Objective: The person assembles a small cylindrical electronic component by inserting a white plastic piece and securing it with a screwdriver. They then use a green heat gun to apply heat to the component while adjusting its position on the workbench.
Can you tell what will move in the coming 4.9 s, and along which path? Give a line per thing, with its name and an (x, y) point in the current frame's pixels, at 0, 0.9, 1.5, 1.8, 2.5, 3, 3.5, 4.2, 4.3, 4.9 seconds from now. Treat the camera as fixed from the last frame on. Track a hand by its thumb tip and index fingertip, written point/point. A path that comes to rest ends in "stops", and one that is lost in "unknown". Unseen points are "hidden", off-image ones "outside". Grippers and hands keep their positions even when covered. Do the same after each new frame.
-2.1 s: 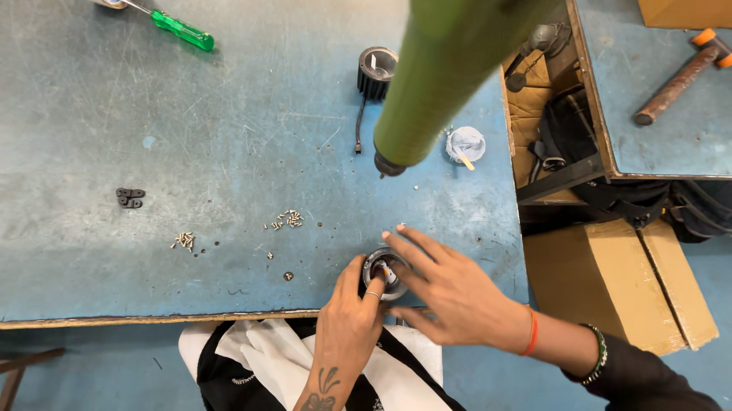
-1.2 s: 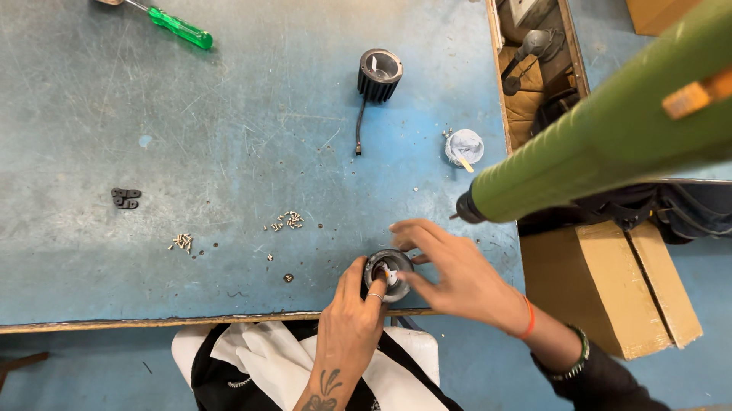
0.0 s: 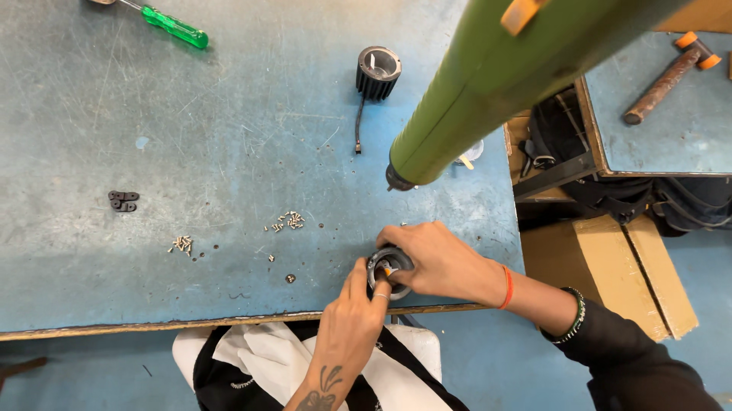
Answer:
right hand: (391, 276)/(383, 247) (592, 220)/(606, 132) (392, 309)/(400, 276) (393, 307)/(395, 275) (396, 302)/(393, 275) (396, 311)/(395, 269) (392, 283)/(378, 251) (394, 281)/(377, 251) (397, 277)/(378, 251) (604, 225)/(655, 64)

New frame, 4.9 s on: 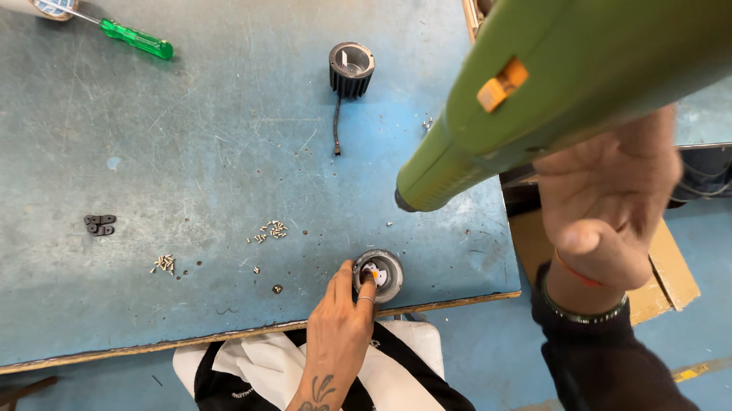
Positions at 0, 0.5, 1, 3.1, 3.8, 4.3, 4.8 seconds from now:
black finned cylindrical lamp housing: (376, 276) (380, 271) (380, 268) (377, 230) (377, 259) stops
green electric screwdriver: (560, 80) (678, 135) (631, 101) hidden (475, 18) outside (452, 23)
left hand: (362, 302)/(364, 276) (367, 294)/(367, 273) (364, 295)/(369, 270) (362, 245)/(358, 236) (369, 283)/(366, 259) (378, 284)/(366, 260) (375, 285)/(366, 264)
right hand: (568, 228)/(616, 53) (562, 229)/(679, 66) (428, 178)/(434, 163) unknown

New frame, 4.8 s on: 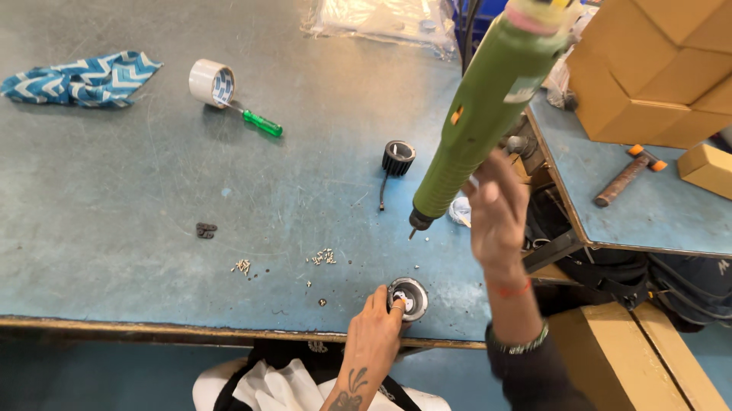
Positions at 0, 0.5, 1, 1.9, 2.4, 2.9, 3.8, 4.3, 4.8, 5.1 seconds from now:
green electric screwdriver: (486, 108) (560, 177) (578, 270) (548, 282) (549, 291) (543, 284) (514, 254) (470, 253) (556, 226) (587, 210)
left hand: (405, 323)/(398, 302) (405, 327)/(396, 308) (396, 328)/(398, 305) (398, 326)/(401, 304) (399, 326)/(403, 305) (402, 326)/(404, 306) (399, 326)/(403, 304) (399, 330)/(398, 308) (407, 326)/(389, 292) (415, 326)/(387, 279)
right hand: (489, 190)/(467, 147) (535, 211)/(518, 150) (621, 306)/(519, 260) (573, 298)/(489, 268) (564, 312)/(488, 273) (557, 304)/(485, 270) (519, 270)/(464, 240) (487, 263)/(430, 242) (572, 254)/(499, 220) (584, 266)/(564, 219)

